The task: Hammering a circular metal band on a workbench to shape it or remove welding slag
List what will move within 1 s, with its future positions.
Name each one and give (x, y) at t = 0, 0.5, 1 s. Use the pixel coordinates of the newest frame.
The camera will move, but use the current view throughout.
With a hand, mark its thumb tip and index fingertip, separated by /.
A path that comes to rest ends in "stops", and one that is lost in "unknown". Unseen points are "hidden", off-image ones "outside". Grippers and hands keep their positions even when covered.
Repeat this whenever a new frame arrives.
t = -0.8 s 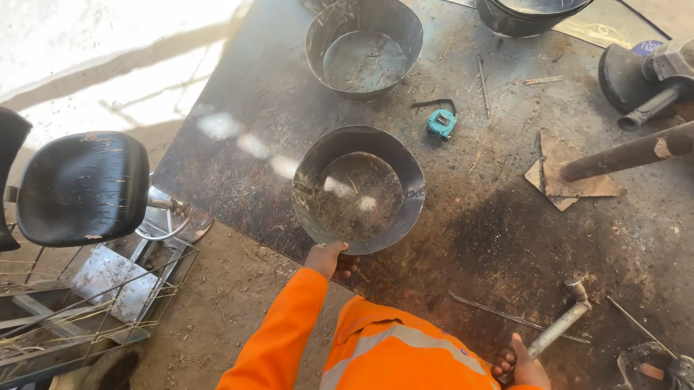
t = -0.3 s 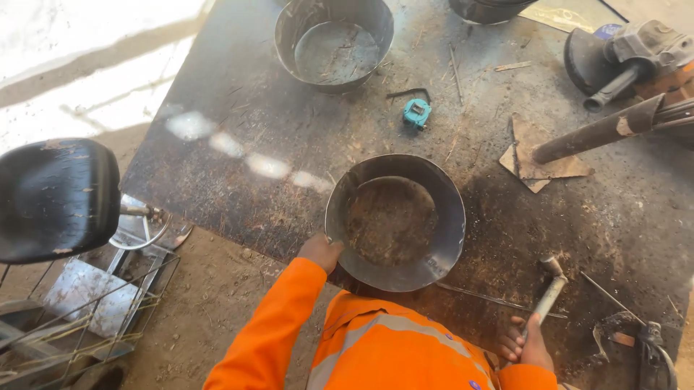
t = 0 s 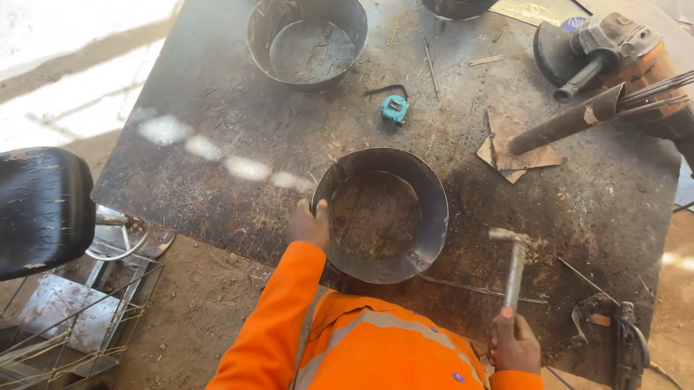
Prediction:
metal-handled hammer: (513, 282) (403, 267) (478, 249)
left hand: (321, 200)/(308, 203) (322, 202)/(313, 193) (331, 194)/(324, 198)
right hand: (507, 307)/(493, 325) (454, 314)/(442, 281) (502, 276)/(504, 277)

